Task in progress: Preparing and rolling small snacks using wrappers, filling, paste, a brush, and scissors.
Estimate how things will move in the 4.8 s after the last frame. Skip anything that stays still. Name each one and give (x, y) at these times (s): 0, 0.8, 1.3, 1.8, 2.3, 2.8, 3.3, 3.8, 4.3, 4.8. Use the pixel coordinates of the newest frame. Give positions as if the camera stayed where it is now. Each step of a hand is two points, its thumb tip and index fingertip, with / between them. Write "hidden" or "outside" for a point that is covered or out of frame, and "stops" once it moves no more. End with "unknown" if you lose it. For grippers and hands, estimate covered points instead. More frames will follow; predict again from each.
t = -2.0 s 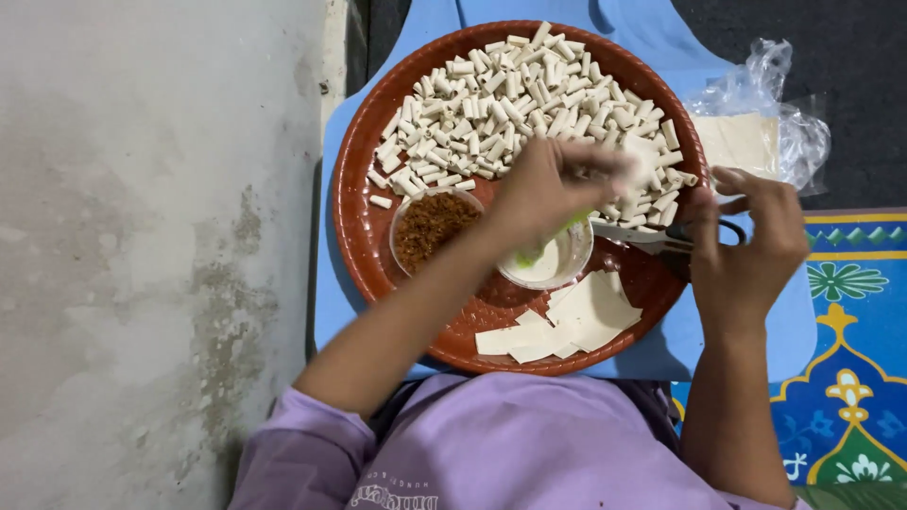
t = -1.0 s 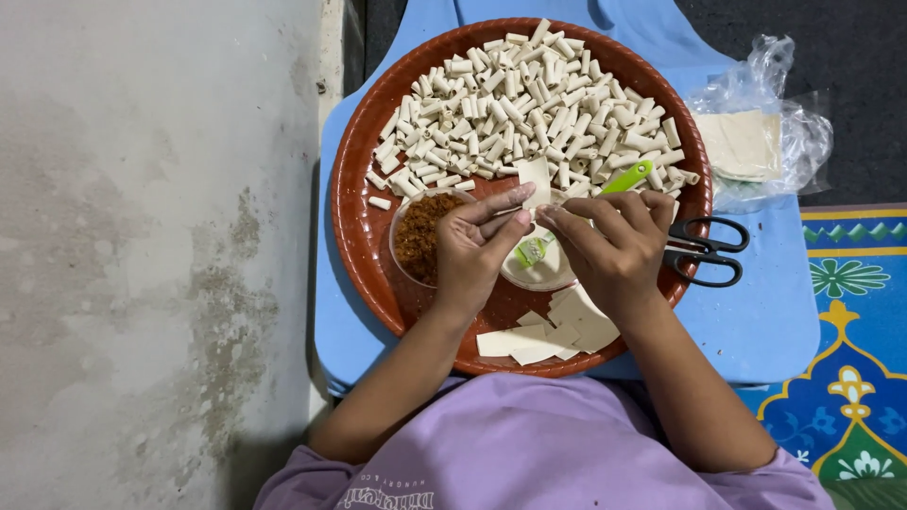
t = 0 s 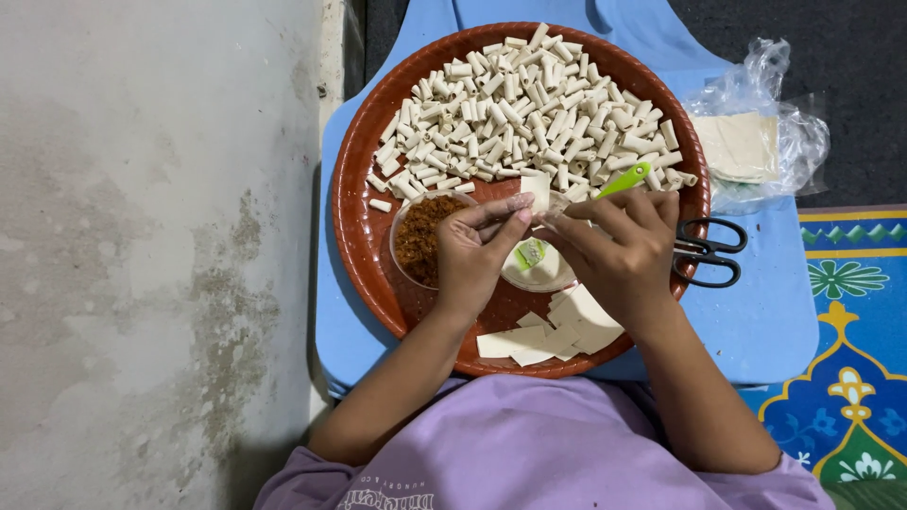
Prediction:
green pastry brush: (604, 194) (604, 194) (604, 194) (604, 194) (578, 230) (589, 234) (630, 217) (657, 213) (672, 219) (661, 214)
left hand: (529, 215)/(526, 205) (529, 214)/(485, 192) (537, 218)/(494, 180) (522, 210)/(484, 177) (516, 197)/(477, 174) (508, 197)/(467, 179) (511, 195)/(472, 173) (526, 213)/(491, 172) stops
right hand: (547, 220)/(555, 224) (544, 214)/(554, 218) (533, 229)/(541, 203) (564, 202)/(620, 161) (572, 218)/(568, 213) (573, 234)/(573, 236) (635, 211)/(652, 213) (739, 199)/(724, 206) (759, 213)/(744, 212) (733, 200)/(727, 205)

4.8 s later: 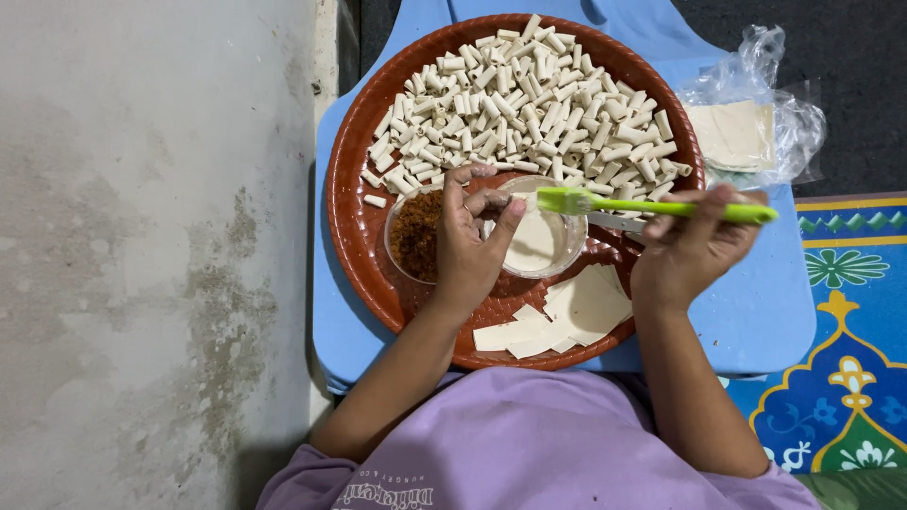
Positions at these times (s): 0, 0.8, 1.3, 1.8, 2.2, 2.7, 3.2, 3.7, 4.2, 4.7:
green pastry brush: (655, 207) (612, 211) (599, 195) stops
left hand: (521, 208)/(488, 168) (515, 201)/(477, 172) (522, 207)/(483, 171) (532, 214)/(487, 172) (538, 216)/(492, 172) (521, 206)/(485, 171) (527, 209)/(488, 171) (535, 218)/(496, 171) (527, 214)/(487, 170) (540, 219)/(489, 169)
right hand: (729, 193)/(723, 197) (646, 170)/(665, 175) (540, 213)/(548, 210) (548, 211)/(555, 203) (549, 210)/(551, 207) (544, 211)/(548, 217) (551, 207)/(553, 215) (548, 205)/(560, 203) (549, 210)/(551, 217) (549, 205)/(556, 208)

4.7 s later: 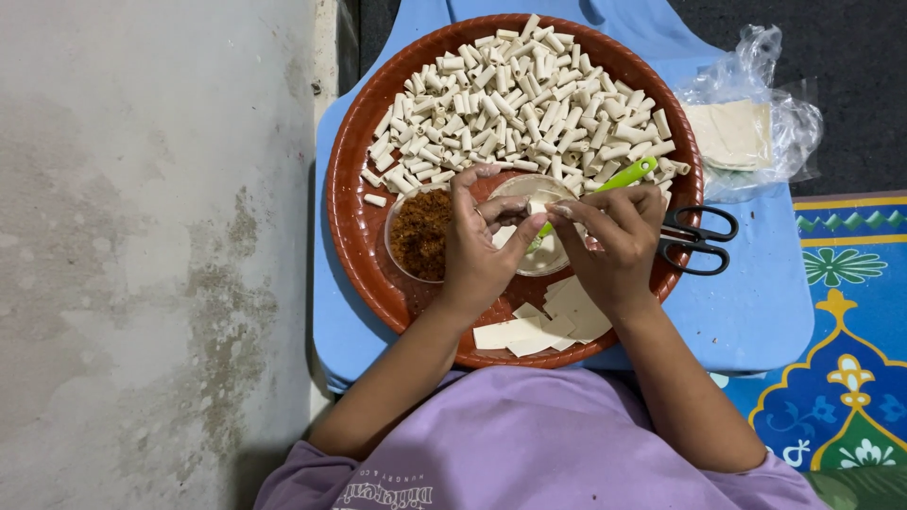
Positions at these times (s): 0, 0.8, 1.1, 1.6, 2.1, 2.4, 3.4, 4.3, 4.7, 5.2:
left hand: (540, 218)/(489, 168) (537, 216)/(492, 182) (539, 215)/(480, 171) (533, 211)/(475, 165) (533, 211)/(472, 166) (531, 210)/(471, 165) (519, 201)/(473, 170) (522, 219)/(474, 165) (528, 220)/(479, 163) (538, 218)/(488, 169)
right hand: (550, 205)/(557, 208) (545, 223)/(554, 207) (548, 217)/(557, 208) (548, 222)/(553, 203) (565, 214)/(546, 186) (570, 217)/(540, 196) (620, 233)/(583, 240) (688, 210)/(719, 155) (630, 222)/(661, 178) (542, 231)/(549, 208)

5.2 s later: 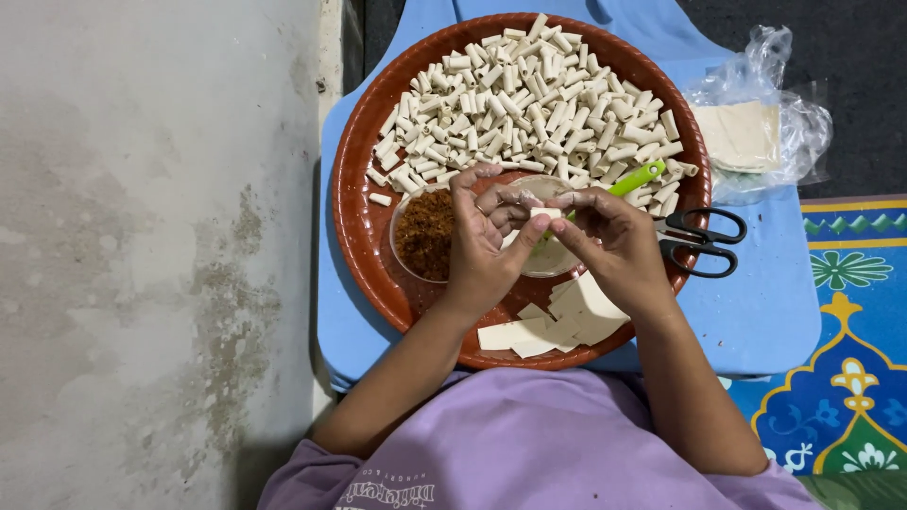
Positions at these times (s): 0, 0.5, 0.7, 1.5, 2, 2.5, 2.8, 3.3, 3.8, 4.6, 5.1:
black-handled scissors: (675, 237) (675, 237) (675, 237) (675, 237) (675, 237) (659, 251) (671, 217) (648, 217) (763, 242) (669, 228) (663, 241)
small pastry wrapper strip: (546, 214) (543, 211) (541, 210) (528, 203) (531, 203) (533, 204) (536, 209) (543, 212) (532, 204) (515, 191) (515, 193)
left hand: (543, 218)/(492, 169) (539, 214)/(477, 166) (538, 211)/(473, 166) (522, 200)/(476, 163) (526, 211)/(480, 161) (525, 212)/(487, 161) (530, 217)/(492, 158) (528, 213)/(508, 168) (482, 40)/(494, 37) (504, 193)/(493, 159) (507, 195)/(494, 165)
right hand: (546, 231)/(553, 208) (548, 224)/(553, 205) (551, 223)/(548, 201) (626, 240)/(579, 241) (703, 222)/(733, 189) (673, 282)/(729, 196) (702, 231)/(744, 180) (634, 206)/(623, 204) (802, 218)/(780, 217) (657, 224)/(662, 212) (661, 244)/(656, 228)

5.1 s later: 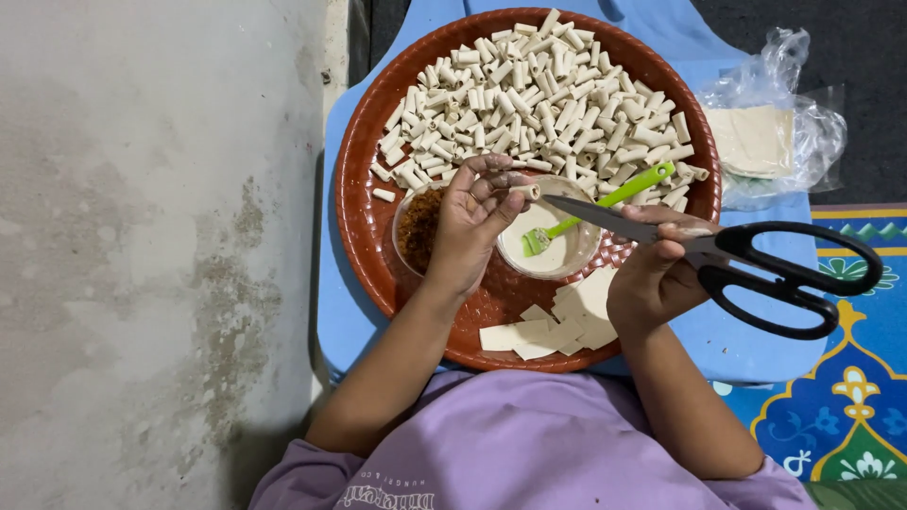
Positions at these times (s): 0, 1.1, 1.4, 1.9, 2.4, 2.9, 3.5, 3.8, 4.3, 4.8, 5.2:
black-handled scissors: (694, 246) (689, 239) (706, 240) (697, 242) (696, 242) (764, 248) (767, 238) (837, 230) (718, 223) (708, 233) (707, 231)
small pastry wrapper strip: (526, 191) (530, 198) (532, 198) (533, 199) (534, 200) (544, 157) (586, 72) hidden hidden hidden hidden
small pastry wrapper strip: (516, 336) (516, 336) (516, 336) (516, 336) (516, 336) (516, 336) (516, 336) (516, 336) (516, 336) (538, 330) (483, 214)
left hand: (518, 193)/(505, 162) (527, 198)/(515, 171) (527, 198)/(514, 170) (531, 202)/(516, 171) (531, 200)/(518, 170) (540, 166)/(552, 123) (588, 83)/(603, 54) (561, 226)/(566, 207) (530, 335)/(545, 319) (532, 326)/(537, 318) (453, 193)/(435, 169)
right hand: (675, 247)/(669, 230) (658, 236)/(657, 221) (688, 242)/(673, 222) (677, 242)/(665, 228) (676, 240)/(668, 224) (765, 243)/(760, 211) (761, 232)/(743, 216) (850, 221)/(822, 201) (716, 227)/(749, 193) (736, 242)/(775, 224) (699, 196)/(673, 144)

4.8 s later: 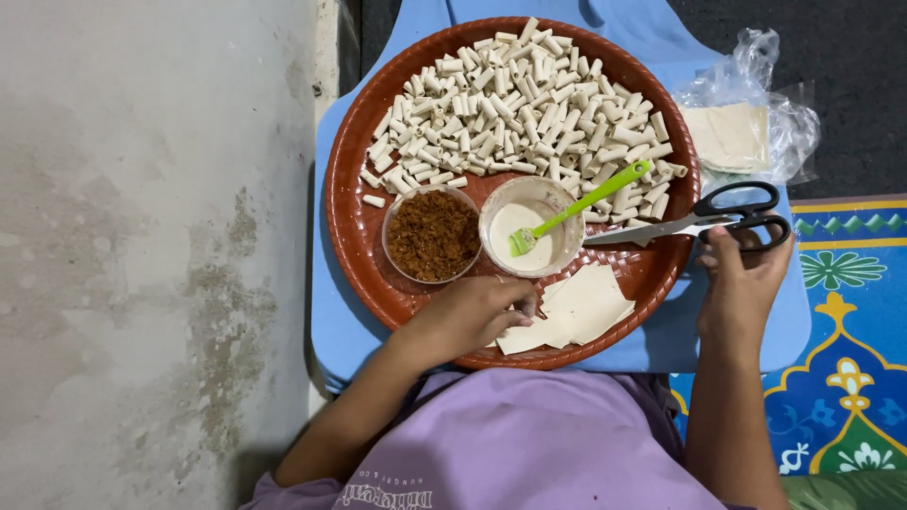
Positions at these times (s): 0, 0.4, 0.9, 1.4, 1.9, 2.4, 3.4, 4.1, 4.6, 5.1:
small pastry wrapper strip: (519, 320) (459, 209) (404, 167) (361, 167) (351, 170) (350, 169) (365, 169) (365, 170) (379, 170) (374, 169)
left hand: (520, 321)/(525, 313) (436, 193)/(418, 171) (408, 196)/(382, 158) (382, 205)/(365, 171) (376, 211)/(354, 169) (376, 211)/(355, 170) (383, 214)/(368, 171) (386, 212)/(372, 170) (396, 213)/(384, 169) (394, 214)/(380, 168)
right hand: (719, 232)/(756, 213) (670, 185)/(645, 137) (570, 137)/(579, 93) (436, 223)/(422, 206) (422, 208)/(425, 210) (428, 206)/(424, 205) (436, 230)/(436, 226) (443, 217)/(440, 216) (455, 207)/(442, 204) (450, 211)/(443, 206)

